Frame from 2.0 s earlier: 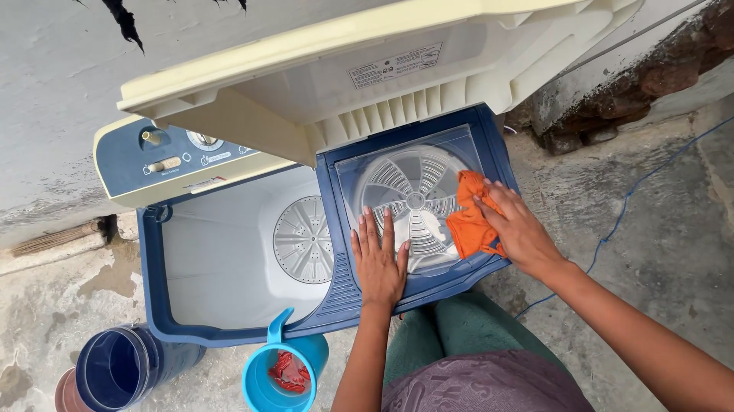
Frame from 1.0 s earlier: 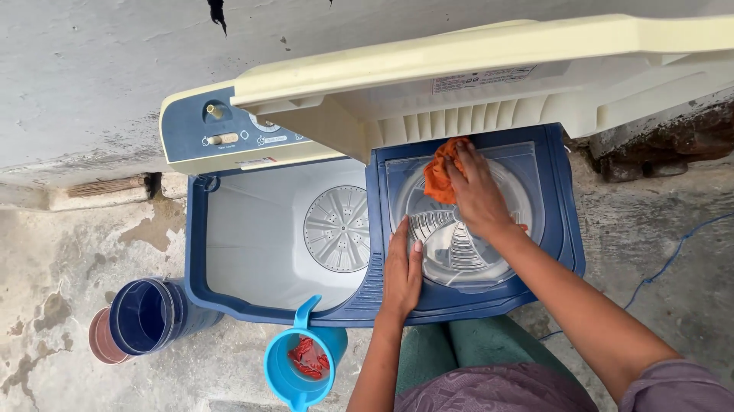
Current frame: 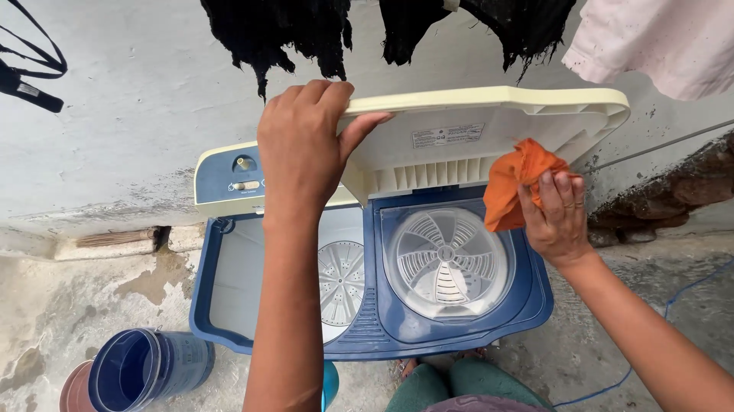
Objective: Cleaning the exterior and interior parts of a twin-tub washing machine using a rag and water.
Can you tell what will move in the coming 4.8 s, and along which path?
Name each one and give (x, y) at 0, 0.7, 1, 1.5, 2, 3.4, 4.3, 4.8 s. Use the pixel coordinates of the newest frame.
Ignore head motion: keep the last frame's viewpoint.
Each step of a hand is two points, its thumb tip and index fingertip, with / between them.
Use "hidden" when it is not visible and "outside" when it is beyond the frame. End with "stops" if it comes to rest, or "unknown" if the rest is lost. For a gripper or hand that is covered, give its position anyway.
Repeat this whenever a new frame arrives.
orange rag: (516, 183) (398, 157) (454, 157) (438, 139) (425, 177) (528, 280) outside outside
small red rag: (299, 391) (299, 391) (299, 391) (299, 391) (299, 391) (299, 391) (298, 401) (319, 376)
cream spin tub lid: (464, 135) (470, 137) (467, 138) (470, 139) (474, 151) (446, 260) (446, 253) (446, 253)
left hand: (388, 111)/(341, 78) (392, 129)/(348, 123) (393, 131)/(349, 120) (395, 129)/(349, 123) (404, 141)/(360, 127) (404, 354)/(420, 328) outside outside
right hand: (526, 196)/(519, 178) (366, 169)/(348, 153) (456, 167)/(431, 154) (442, 137)/(432, 119) (422, 185)/(396, 173) (557, 283)/(532, 266) (292, 402)/(276, 394) (322, 388)/(313, 375)

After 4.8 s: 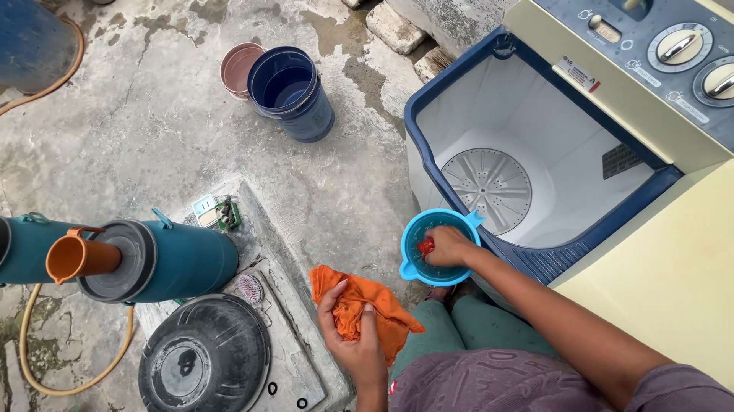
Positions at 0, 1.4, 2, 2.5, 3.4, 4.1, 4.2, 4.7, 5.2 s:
orange rag: (361, 309) (410, 275) (415, 275) (486, 261) (601, 274) (579, 270) (577, 268) (528, 263) (526, 263)
small red rag: (425, 246) hidden hidden (644, 266) outside outside outside outside (668, 204)
left hand: (367, 304)/(342, 285) (415, 268)/(392, 244) (419, 269)/(397, 245) (493, 259)/(480, 229) (608, 279)/(612, 245) (585, 272)/(587, 240) (583, 271)/(582, 239) (531, 265)/(529, 235) (530, 266)/(527, 236)
right hand: (430, 259)/(427, 242) (416, 261)/(439, 268) (423, 255)/(433, 251) (641, 273)/(642, 232) outside outside outside outside (631, 192)/(674, 154)

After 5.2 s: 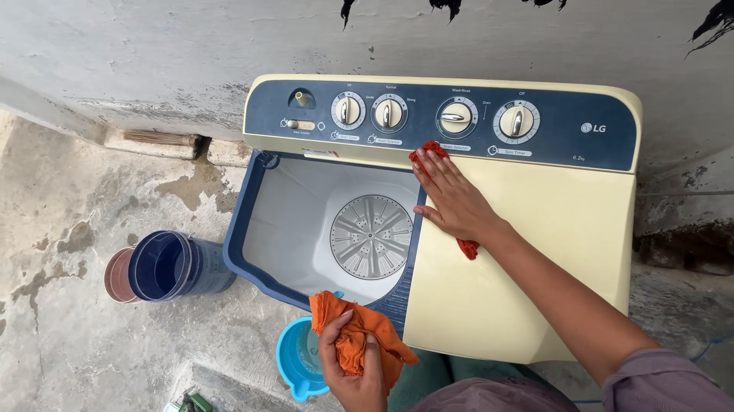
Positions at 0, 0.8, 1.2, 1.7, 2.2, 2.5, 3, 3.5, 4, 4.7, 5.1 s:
orange rag: (361, 338) (392, 329) (417, 330) (442, 318) (457, 330) (473, 339) (466, 345) (378, 358) (384, 345) (407, 336) (411, 339)
small red rag: (445, 197) (540, 223) (474, 226) (521, 271) (598, 185) (591, 214) (608, 320) (431, 265) (579, 294) (582, 311) (579, 314)
left hand: (368, 335)/(348, 316) (401, 331)/(381, 306) (426, 330)/(409, 301) (450, 318)/(437, 291) (464, 331)/(449, 303) (478, 338)/(462, 310) (474, 351)/(466, 320) (388, 365)/(378, 335) (393, 350)/(382, 321) (416, 341)/(407, 312) (417, 344)/(410, 315)
right hand: (414, 208)/(418, 162) (502, 221)/(525, 177) (435, 254)/(447, 199) (479, 321)/(501, 262) (587, 137)/(650, 106) (587, 175)/(643, 152) (601, 304)/(644, 289) (398, 306)/(419, 266) (603, 260)/(634, 247) (625, 287)/(628, 286) (621, 301)/(624, 298)

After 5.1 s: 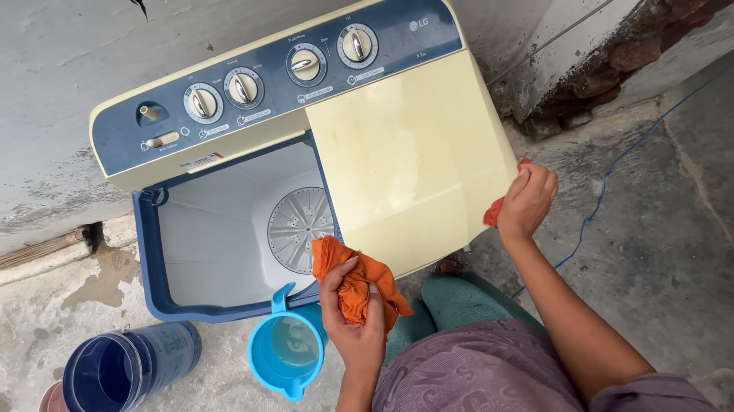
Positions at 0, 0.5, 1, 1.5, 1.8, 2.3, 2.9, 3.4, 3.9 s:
orange rag: (360, 285) (362, 287) (354, 296) (360, 294) (359, 304) (337, 317) (319, 333) (287, 384) outside
small red rag: (500, 204) (482, 234) (481, 239) (474, 238) (491, 172) (343, 136) (407, 210) (402, 222) (240, 295)
left hand: (368, 287)/(350, 264) (372, 290)/(354, 266) (365, 297)/(345, 274) (370, 298)/(353, 272) (370, 305)/(350, 282) (347, 317)/(321, 301) (332, 330)/(307, 310) (298, 382)/(272, 364) outside
right hand: (523, 176)/(525, 173) (479, 231)/(478, 219) (483, 232)/(483, 221) (474, 216)/(468, 204) (456, 152)/(477, 114) (328, 183)/(321, 133) (413, 274)/(394, 226) (374, 283)/(384, 238) (252, 335)/(213, 317)

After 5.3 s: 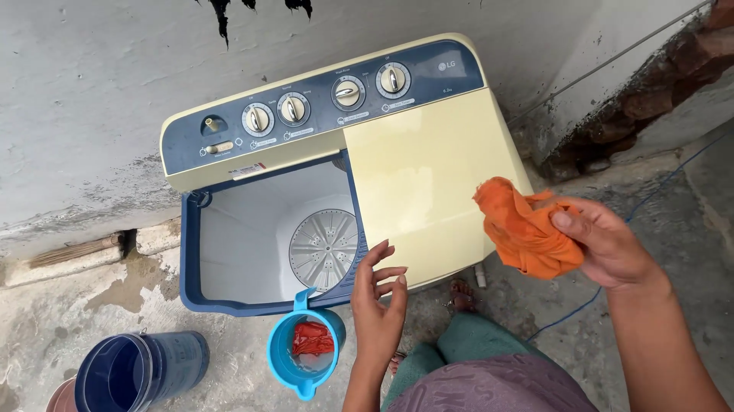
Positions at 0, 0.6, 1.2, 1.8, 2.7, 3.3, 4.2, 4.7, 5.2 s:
orange rag: (528, 229) (535, 174) (463, 204) (468, 105) (395, 150) (491, 174) (483, 118) (515, 189) (458, 111)
left hand: (398, 279)/(385, 244) (428, 244)/(428, 221) (392, 227)/(378, 205) (403, 225)/(379, 200) (422, 221)/(382, 197) (425, 223)/(389, 197) (419, 229)/(390, 205) (414, 220)/(388, 194) (412, 222)/(387, 196)
right hand: (540, 209)/(521, 214) (562, 118)/(526, 128) (434, 196)/(458, 154) (432, 87)/(449, 48) (370, 165)/(352, 136) (458, 182)/(450, 146) (483, 41)/(482, 57) (516, 169)/(527, 146) (431, 97)/(428, 59)

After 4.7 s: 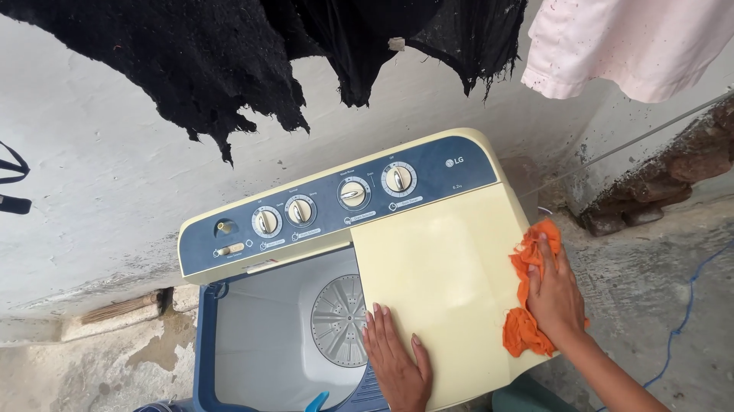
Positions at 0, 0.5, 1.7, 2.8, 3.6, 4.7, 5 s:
orange rag: (532, 288) (460, 207) (438, 195) (428, 192) (413, 251) (388, 302) (437, 396)
left hand: (412, 337)/(382, 310) (411, 337)/(382, 309) (407, 335)/(380, 307) (408, 338)/(382, 312) (406, 335)/(379, 310) (412, 341)/(372, 314) (382, 353)/(351, 325)
right hand: (531, 267)/(544, 237) (430, 190)/(425, 153) (398, 162)/(418, 154) (385, 166)/(392, 145) (394, 274)/(367, 257) (358, 291)/(339, 265) (379, 370)/(351, 338)

